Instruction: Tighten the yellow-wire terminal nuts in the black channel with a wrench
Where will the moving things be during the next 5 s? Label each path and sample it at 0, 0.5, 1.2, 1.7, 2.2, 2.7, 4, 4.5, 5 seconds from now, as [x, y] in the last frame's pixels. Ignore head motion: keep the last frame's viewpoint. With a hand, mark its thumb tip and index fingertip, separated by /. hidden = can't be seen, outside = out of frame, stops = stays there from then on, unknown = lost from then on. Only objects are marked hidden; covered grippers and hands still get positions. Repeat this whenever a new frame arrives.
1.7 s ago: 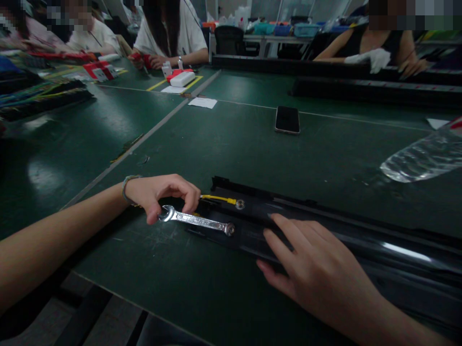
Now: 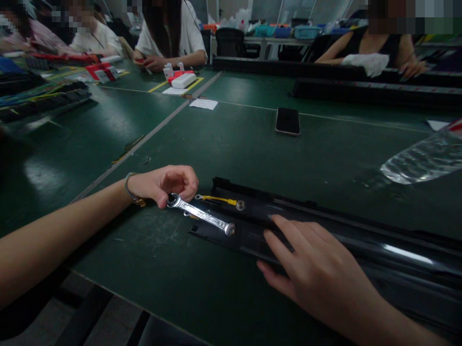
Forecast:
silver combination wrench: [201, 214] [202, 214] [197, 223] [204, 211] [205, 211] [197, 221] [208, 207] [206, 209] [199, 219]
left hand: [163, 210]/[191, 190] [167, 209]/[175, 199] [154, 228]/[166, 216] [174, 201]/[187, 194] [175, 198]/[188, 192] [156, 226]/[169, 212] [182, 190]/[193, 188] [177, 197]/[189, 192] [158, 225]/[173, 211]

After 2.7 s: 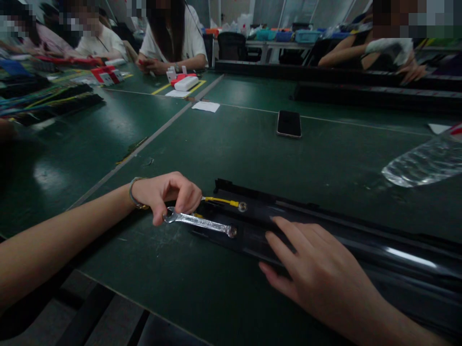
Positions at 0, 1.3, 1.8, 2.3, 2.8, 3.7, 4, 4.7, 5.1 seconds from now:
silver combination wrench: [200, 222] [210, 209] [209, 210] [201, 220] [205, 213] [208, 210] stops
left hand: [160, 226]/[172, 213] [186, 191]/[196, 190] [181, 198]/[192, 193] [162, 225]/[177, 212] [176, 205]/[188, 199] [182, 197]/[193, 194] [182, 199]/[193, 198] stops

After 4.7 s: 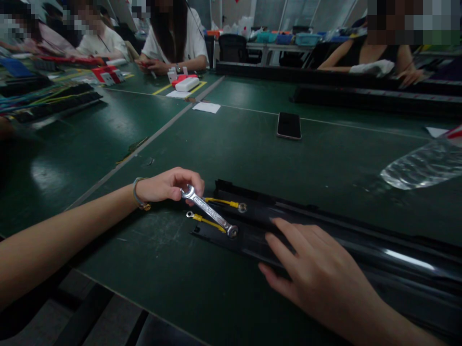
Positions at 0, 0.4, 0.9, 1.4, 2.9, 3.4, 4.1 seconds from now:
left hand: [182, 199]/[195, 199] [182, 198]/[196, 199] [189, 195]/[193, 204] [187, 194]/[202, 192] [182, 202]/[195, 197] [188, 198]/[196, 187] [171, 221]/[181, 202]

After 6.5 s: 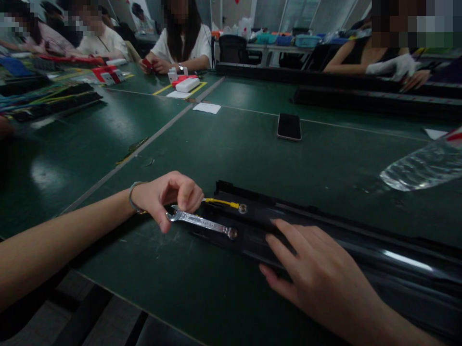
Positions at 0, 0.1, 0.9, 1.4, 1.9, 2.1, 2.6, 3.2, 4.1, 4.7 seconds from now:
silver combination wrench: [201, 222] [200, 224] [203, 219] [210, 210] [207, 213] [207, 214] [200, 222] [201, 221] [205, 217] [204, 218]
left hand: [167, 236]/[177, 210] [165, 239]/[175, 213] [172, 227]/[182, 207] [187, 204]/[195, 190] [183, 209]/[191, 195] [180, 214]/[188, 197] [167, 237]/[177, 210] [169, 234]/[179, 210] [176, 220]/[185, 202] [176, 222]/[188, 207]

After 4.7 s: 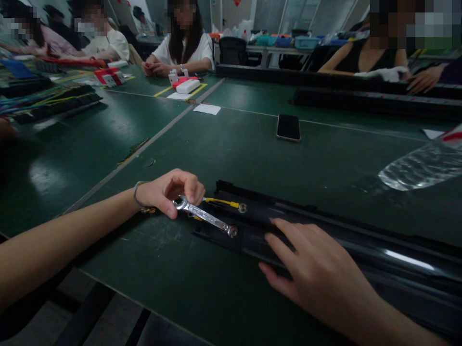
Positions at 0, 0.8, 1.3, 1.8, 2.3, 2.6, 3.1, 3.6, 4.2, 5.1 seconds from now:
silver combination wrench: [205, 216] [206, 215] [206, 215] [207, 213] [209, 210] [209, 210] [203, 220] [199, 227] [202, 220] [209, 211]
left hand: [178, 220]/[189, 206] [180, 219]/[193, 206] [180, 219]/[193, 206] [183, 215]/[196, 205] [185, 208]/[198, 193] [182, 200]/[198, 191] [165, 226]/[181, 211] [156, 246]/[173, 221] [164, 227]/[177, 210] [182, 202]/[197, 193]

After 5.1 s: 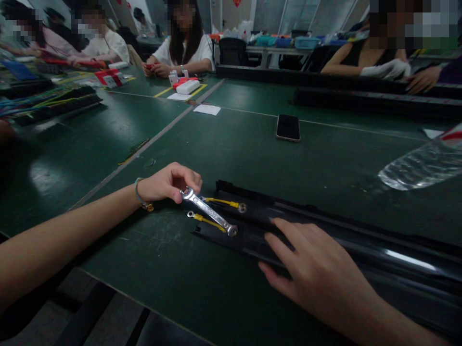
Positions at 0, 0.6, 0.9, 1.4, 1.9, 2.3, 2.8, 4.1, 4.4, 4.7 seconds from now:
silver combination wrench: [209, 210] [202, 220] [199, 225] [200, 224] [205, 214] [209, 209] [201, 219] [206, 213] [210, 210] [209, 211]
left hand: [182, 202]/[197, 192] [163, 229]/[178, 211] [159, 238]/[174, 215] [159, 237]/[174, 217] [175, 213]/[190, 201] [183, 201]/[196, 190] [167, 225]/[180, 209] [176, 210]/[188, 199] [185, 197]/[198, 188] [183, 200]/[195, 191]

